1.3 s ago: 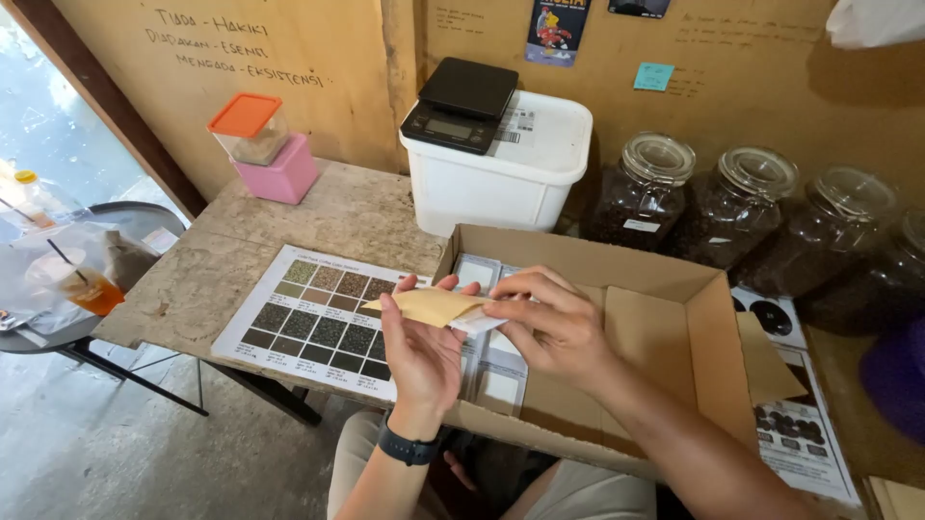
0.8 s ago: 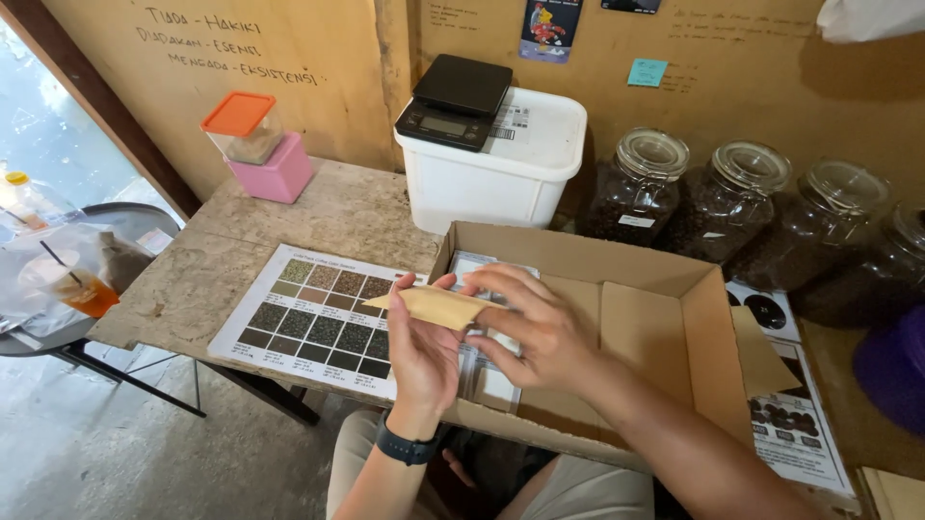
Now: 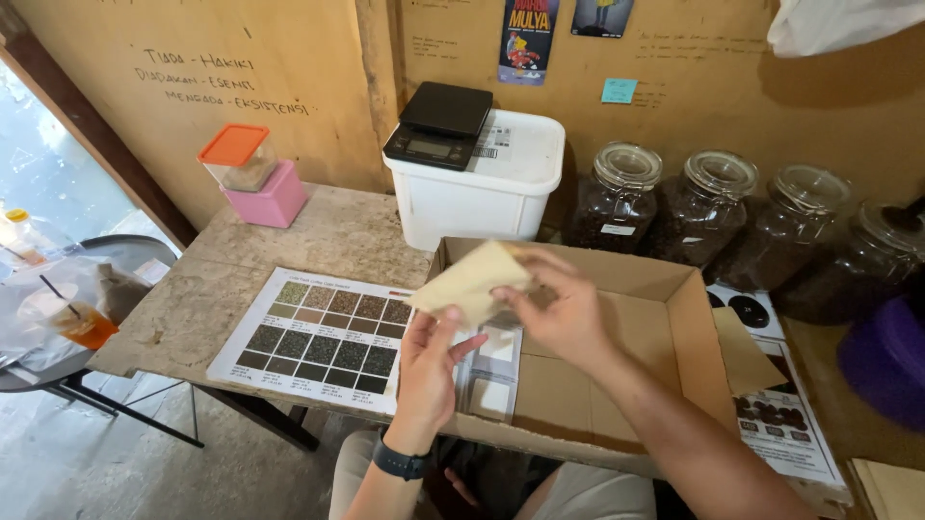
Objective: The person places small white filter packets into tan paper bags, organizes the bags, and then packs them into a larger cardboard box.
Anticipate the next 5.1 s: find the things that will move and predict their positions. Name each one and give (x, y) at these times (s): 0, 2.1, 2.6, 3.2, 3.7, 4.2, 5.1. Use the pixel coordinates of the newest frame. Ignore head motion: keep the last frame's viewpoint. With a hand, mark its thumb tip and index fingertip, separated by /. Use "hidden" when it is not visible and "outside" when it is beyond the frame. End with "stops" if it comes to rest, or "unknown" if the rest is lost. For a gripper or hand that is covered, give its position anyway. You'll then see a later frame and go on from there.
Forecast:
tan paper bag: (470, 283) outside outside outside hidden hidden hidden
tan paper bag: (743, 354) (743, 354) (743, 354) (743, 354) (741, 338) (753, 339) (817, 334)
right hand: (498, 296)/(501, 272) outside outside (801, 463)/(809, 455) (736, 371)/(739, 377) (756, 385)/(745, 385) (856, 383)/(851, 369)

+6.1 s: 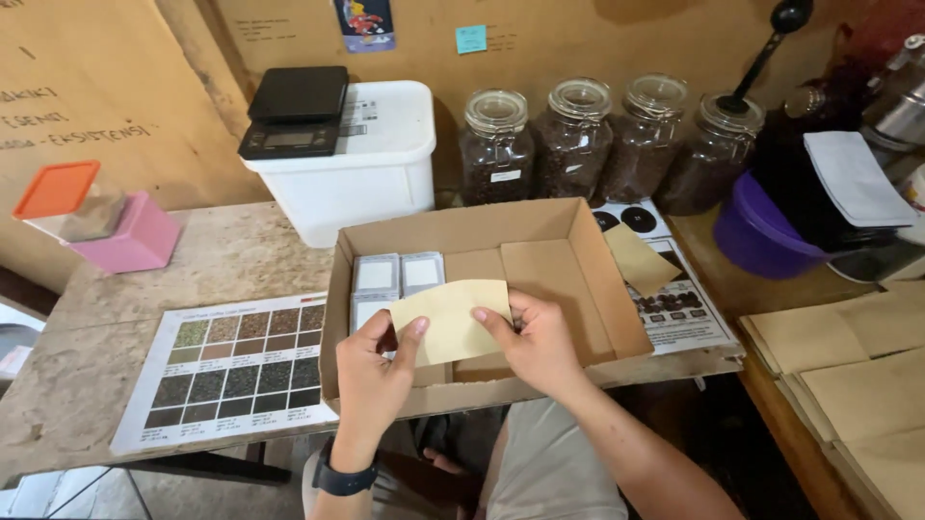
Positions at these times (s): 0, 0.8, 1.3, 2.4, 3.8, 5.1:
tan paper bag: (451, 321) (394, 345) (399, 356) (391, 357) (377, 438) (405, 430)
left hand: (420, 320)/(398, 344) (421, 372)/(412, 372) (426, 381)/(424, 382) (421, 397)/(422, 379) (339, 452)/(327, 366) (362, 452)/(352, 358)
right hand: (477, 311)/(472, 305) (425, 399)/(415, 352) (432, 401)/(417, 363) (439, 416)/(441, 389) (420, 466)/(417, 446) (431, 461)/(426, 427)

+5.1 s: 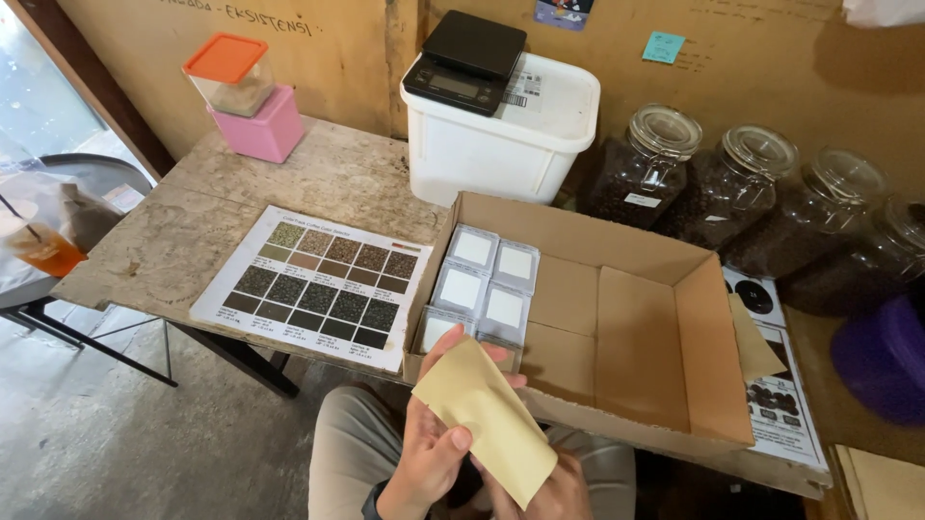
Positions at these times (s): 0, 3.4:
tan paper bag: (484, 419) (462, 467)
left hand: (463, 430)/(460, 328) (418, 462)/(528, 449)
right hand: (485, 456)/(490, 421) (509, 463)/(527, 456)

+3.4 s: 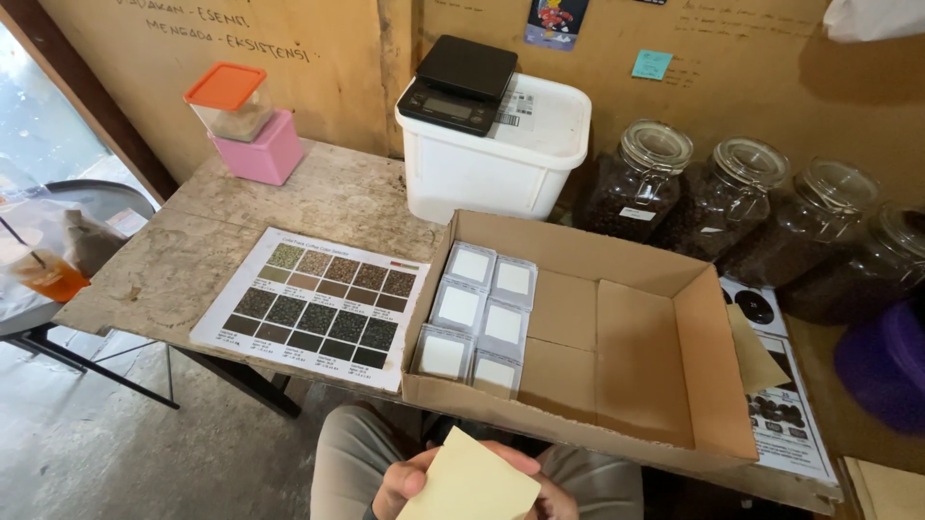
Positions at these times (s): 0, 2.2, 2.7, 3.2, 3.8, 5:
tan paper bag: (465, 485) (459, 489) (429, 436) (398, 381) (402, 406) (472, 351)
left hand: (421, 481)/(532, 465) (405, 506)/(514, 488) unknown

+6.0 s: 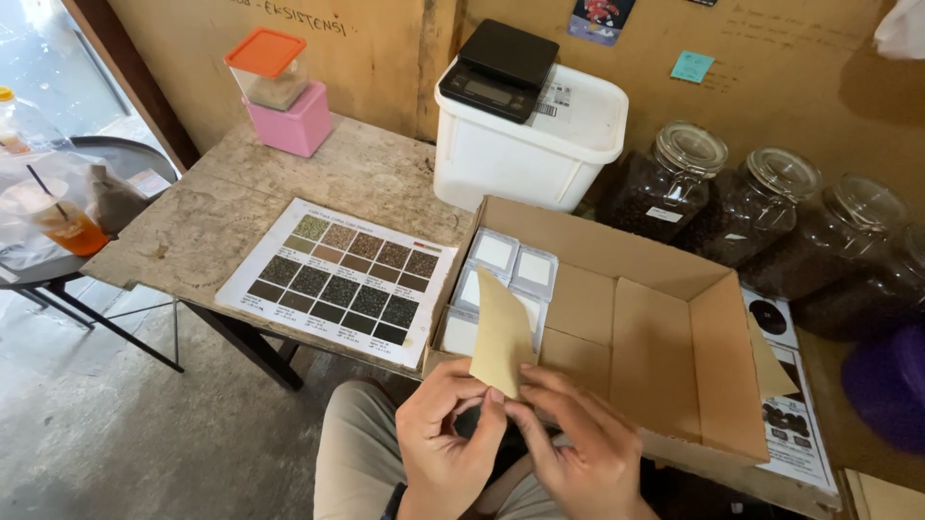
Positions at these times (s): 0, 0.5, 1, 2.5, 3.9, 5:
tan paper bag: (500, 335) (496, 374) (495, 367) (465, 401) (428, 403) (388, 365)
left hand: (494, 388)/(501, 402) (511, 395)/(511, 398) (519, 417)/(522, 417) (441, 412)/(437, 323) (387, 399)/(405, 343) (325, 354)/(368, 318)
right hand: (511, 401)/(521, 390) (546, 420)/(538, 409) (532, 418)/(536, 403) (500, 457)/(487, 435) (462, 467)/(472, 466) (518, 323)/(522, 302)

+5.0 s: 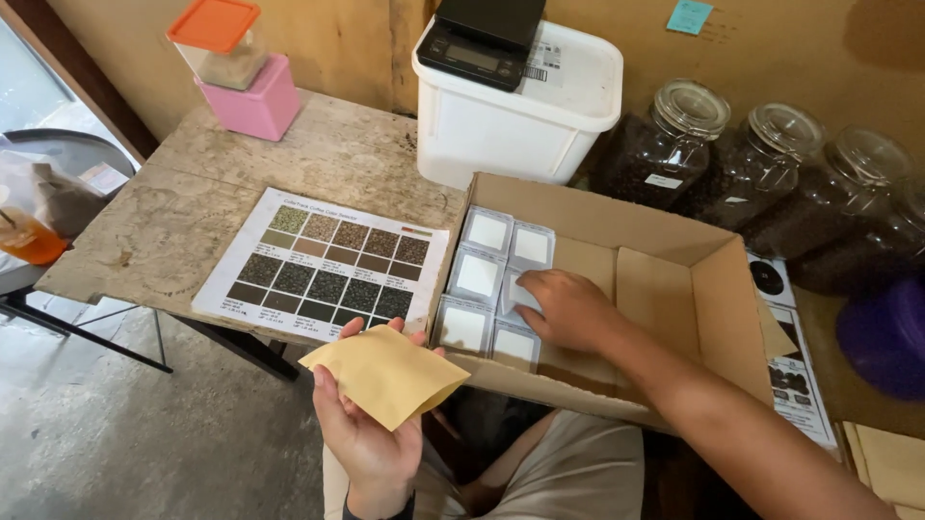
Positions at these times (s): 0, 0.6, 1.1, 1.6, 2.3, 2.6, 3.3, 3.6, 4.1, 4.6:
tan paper bag: (386, 373) (388, 377) (387, 374) (386, 381) (380, 390) (383, 392) (397, 389) (405, 399) (404, 414) (404, 435)
white filter packet: (519, 293) (530, 271) (550, 354) (498, 414) (473, 415) (479, 409) (483, 420) (480, 443) (469, 455) hidden
left hand: (316, 370)/(359, 323) (316, 374)/(364, 331) (315, 376)/(364, 340) (319, 389)/(356, 350) (321, 406)/(334, 358) (330, 404)/(338, 358) (352, 397)/(355, 352) (351, 408)/(362, 353) (340, 413)/(365, 356) (370, 423)/(370, 371)
right hand: (517, 308)/(519, 284) (537, 282)/(527, 254) (555, 366)/(562, 349) (530, 419)/(526, 426) (503, 447)/(490, 417) (499, 424)/(494, 412) (505, 431)/(493, 415) (499, 443)/(481, 427) (489, 455)/(470, 446) (455, 505)/(454, 456)

